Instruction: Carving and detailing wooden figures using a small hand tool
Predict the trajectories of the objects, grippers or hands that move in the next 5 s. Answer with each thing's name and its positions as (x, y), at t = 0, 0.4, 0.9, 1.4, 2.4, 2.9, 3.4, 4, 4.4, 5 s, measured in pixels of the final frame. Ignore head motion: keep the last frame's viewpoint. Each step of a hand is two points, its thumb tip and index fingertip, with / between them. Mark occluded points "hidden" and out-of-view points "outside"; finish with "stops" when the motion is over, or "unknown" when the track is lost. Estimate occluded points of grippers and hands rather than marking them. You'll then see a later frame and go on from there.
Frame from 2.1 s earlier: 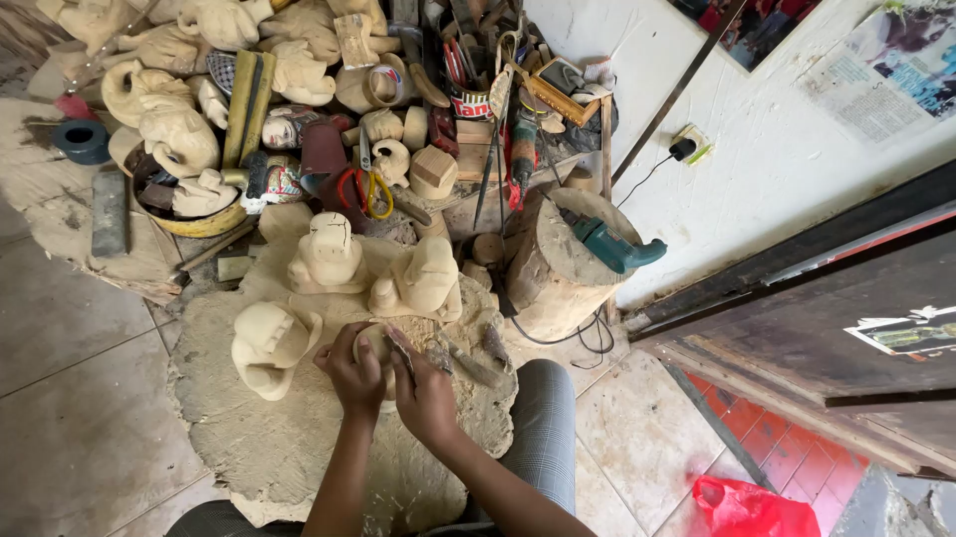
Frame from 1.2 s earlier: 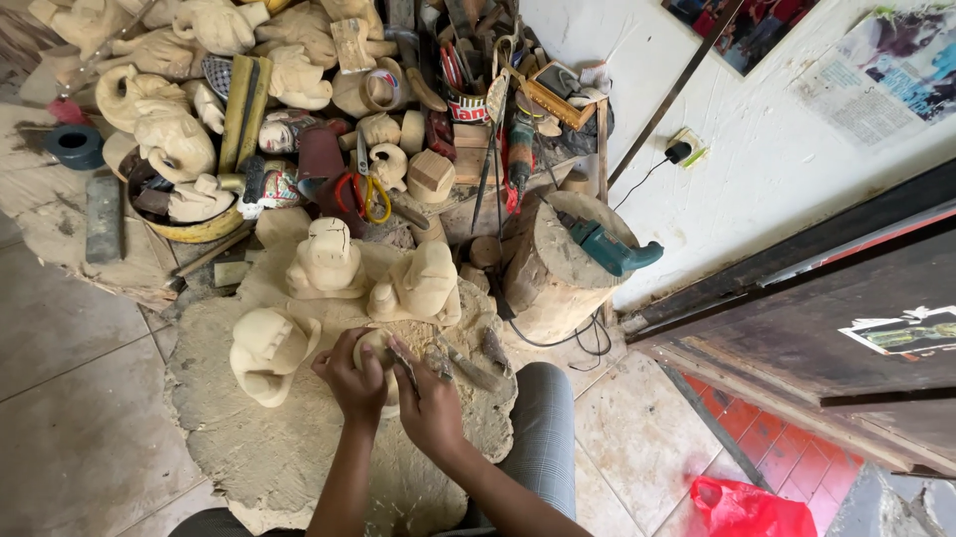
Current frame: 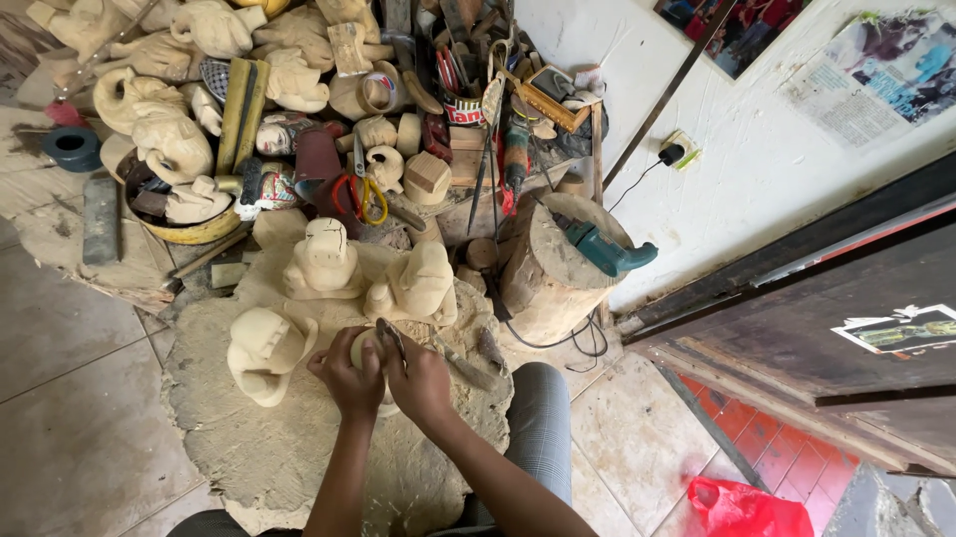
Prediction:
folded brown sandpaper: (390, 337) (389, 335) (412, 327) (388, 347) (386, 330) (385, 332) (386, 332) (396, 352) (387, 333) (394, 342)
right hand: (388, 345)/(389, 335) (385, 340)/(385, 336) (410, 327)/(410, 327) (376, 342)/(370, 325) (381, 335)/(371, 320) (380, 338)/(369, 319) (378, 340)/(374, 314) (391, 358)/(388, 329) (379, 335)/(371, 321) (385, 344)/(376, 327)

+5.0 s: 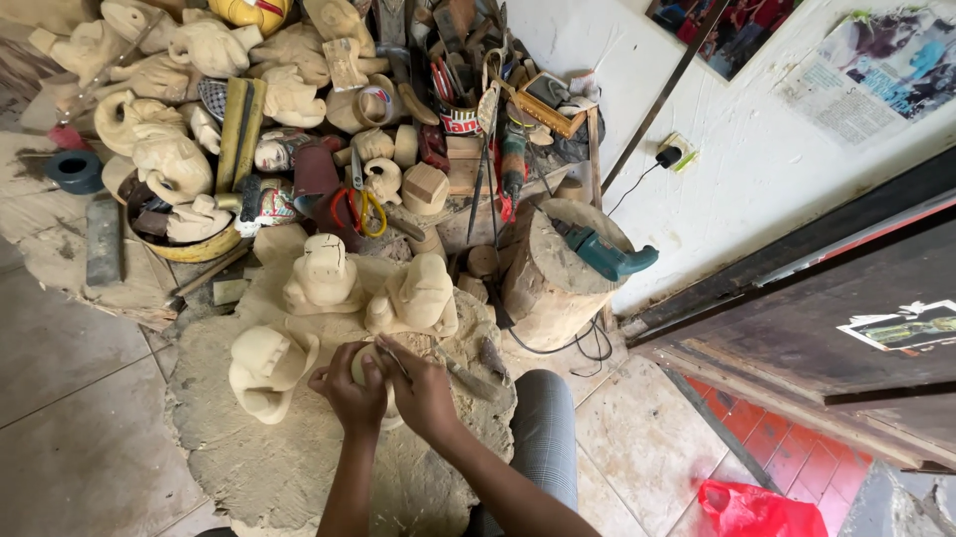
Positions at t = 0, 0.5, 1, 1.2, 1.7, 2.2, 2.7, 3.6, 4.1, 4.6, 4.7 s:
right hand: (384, 360)/(375, 343) (384, 364)/(380, 338) (383, 367)/(380, 341) (383, 354)/(373, 338) (381, 353)/(378, 331) (379, 351)/(375, 332) (379, 343)/(371, 334) (382, 355)/(375, 342) (380, 348)/(377, 331) (378, 339)/(370, 332) (377, 348)/(373, 330)

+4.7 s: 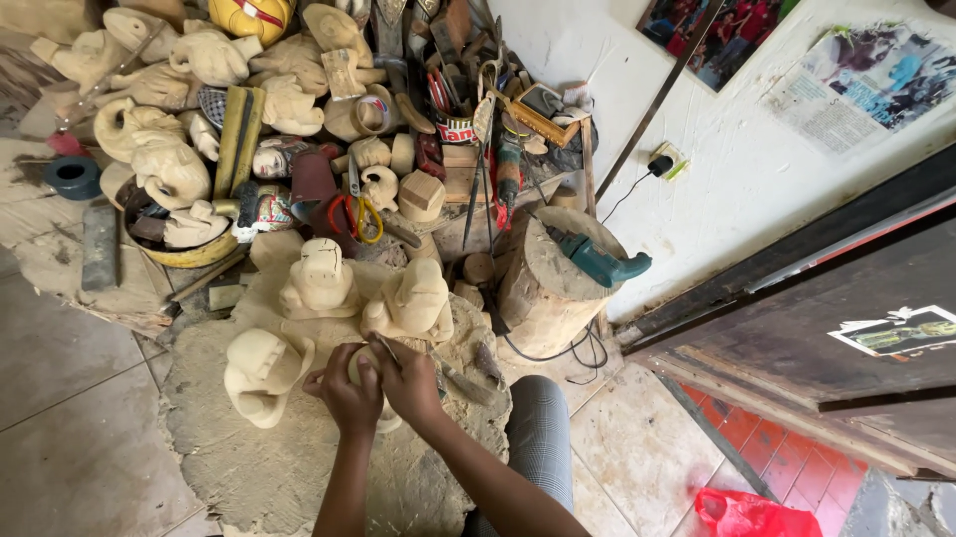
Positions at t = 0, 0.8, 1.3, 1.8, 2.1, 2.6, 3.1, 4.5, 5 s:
small pale wooden figure: (367, 377) (369, 376) (369, 376) (369, 376) (368, 375) (372, 378) (374, 381) (378, 395) (372, 389)
folded brown sandpaper: (384, 349) (389, 354) (387, 354) (385, 351) (386, 363) (381, 354) (371, 335) (417, 380) (415, 361)
left hand: (361, 355)/(370, 349) (363, 354)/(368, 349) (363, 355)/(369, 350) (365, 354)/(370, 350) (363, 357)/(374, 355) (363, 356)/(370, 350) (363, 356)/(369, 348) (380, 348)/(384, 348) (388, 365)/(378, 352)
right hand: (372, 349)/(368, 332) (377, 355)/(373, 333) (376, 353)/(373, 333) (376, 354)/(372, 332) (384, 370)/(380, 342) (375, 360)/(371, 335) (366, 331)/(360, 338) (419, 381)/(412, 370) (413, 349)/(404, 357)

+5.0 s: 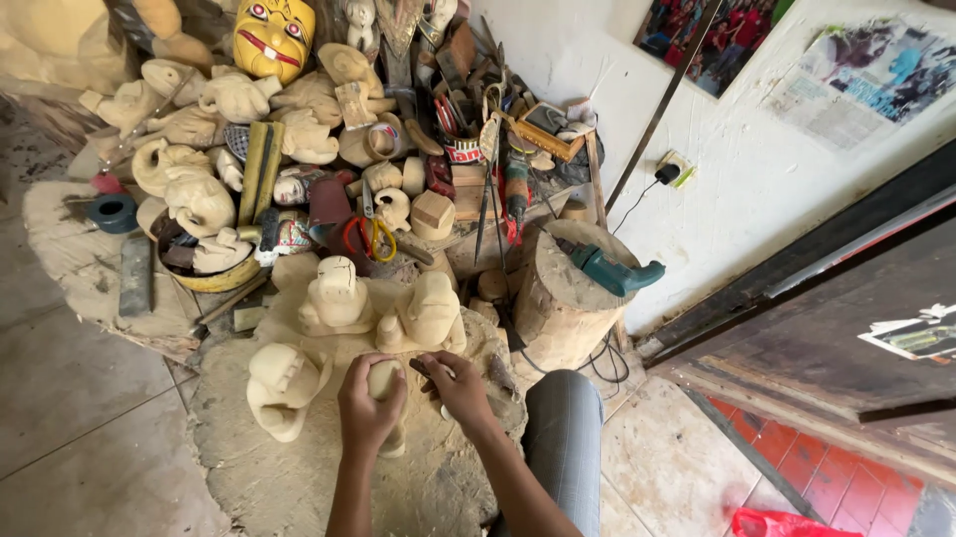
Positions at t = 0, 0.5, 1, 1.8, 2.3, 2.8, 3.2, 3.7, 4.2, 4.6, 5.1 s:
folded brown sandpaper: (427, 370) (419, 370) (413, 373) (388, 354) (388, 349) (386, 347) (382, 346) (376, 347) (382, 349) stops
left hand: (401, 373)/(391, 361) (393, 365)/(387, 359) (364, 377)/(380, 363) (366, 375)/(371, 369) (372, 373)/(375, 363) stops
right hand: (425, 357)/(416, 366) (403, 366)/(398, 355) (407, 386)/(402, 361) (384, 358)/(376, 336) (389, 354)/(375, 339) (387, 353)/(374, 337) (385, 352)/(372, 337) (379, 355)/(369, 339) (387, 358)/(375, 341) stops

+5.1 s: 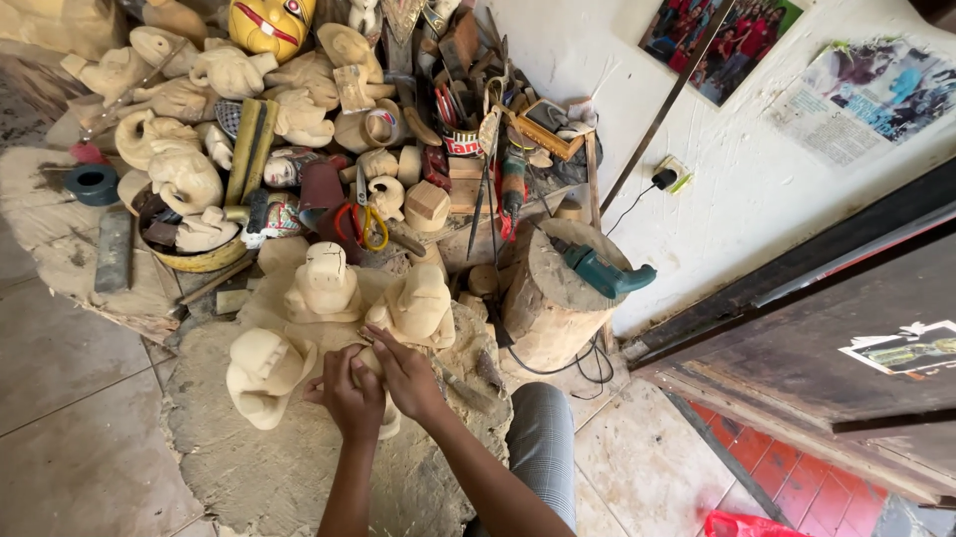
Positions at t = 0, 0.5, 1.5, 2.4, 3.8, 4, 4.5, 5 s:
small pale wooden figure: (372, 376) (374, 376) (371, 382) (344, 385) (343, 396) (344, 396) (343, 396) (353, 382)
folded brown sandpaper: (372, 339) (373, 335) (418, 365) (369, 413) (390, 364) (395, 372) (376, 351) (390, 373)
left hand: (358, 362)/(366, 353) (358, 357)/(364, 349) (347, 350)/(358, 342) (366, 369)/(359, 346) (352, 387)/(321, 370) (350, 388)/(321, 371) (351, 390)/(320, 373) (339, 361)/(343, 355)
right hand: (378, 345)/(365, 328) (381, 355)/(370, 336) (428, 363)/(409, 368) (380, 409)/(363, 392) (398, 393)/(357, 365) (405, 405)/(364, 371) (381, 384)/(340, 361) (404, 413)/(367, 359)

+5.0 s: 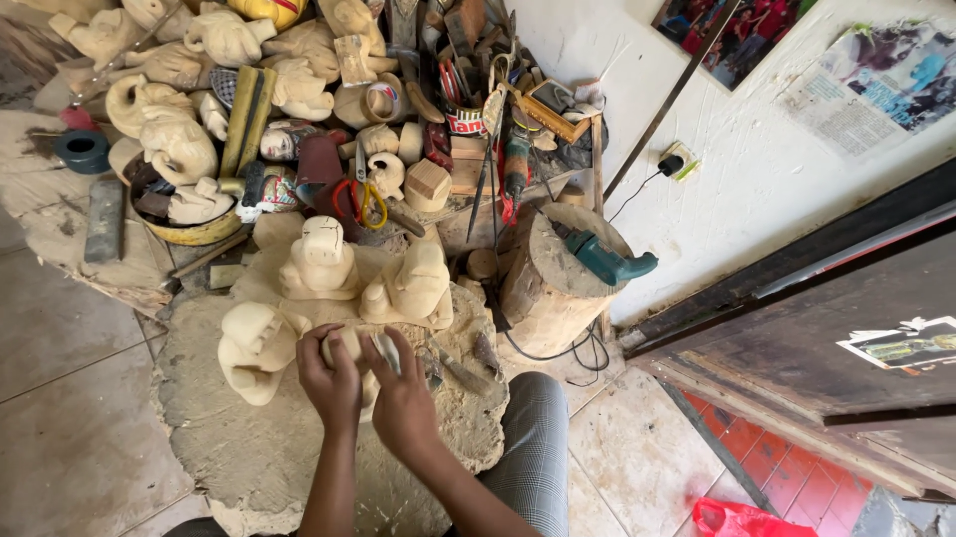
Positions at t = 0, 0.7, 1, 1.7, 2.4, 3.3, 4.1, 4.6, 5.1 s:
folded brown sandpaper: (385, 351) (390, 344) (392, 374) (366, 321) (360, 325) (363, 327) (362, 318) (352, 312) (351, 312)
left hand: (333, 338)/(337, 331) (361, 336)/(349, 325) (369, 338)/(346, 326) (330, 337)/(343, 338) (341, 340)/(339, 341) stops
right hand: (398, 392)/(361, 336) (390, 373)/(371, 327) (393, 405)/(378, 356) (364, 324)/(363, 317) (364, 338)/(357, 322) (362, 335)/(357, 315) (369, 327)/(364, 347) (363, 316)/(355, 309) (360, 320)/(355, 335)

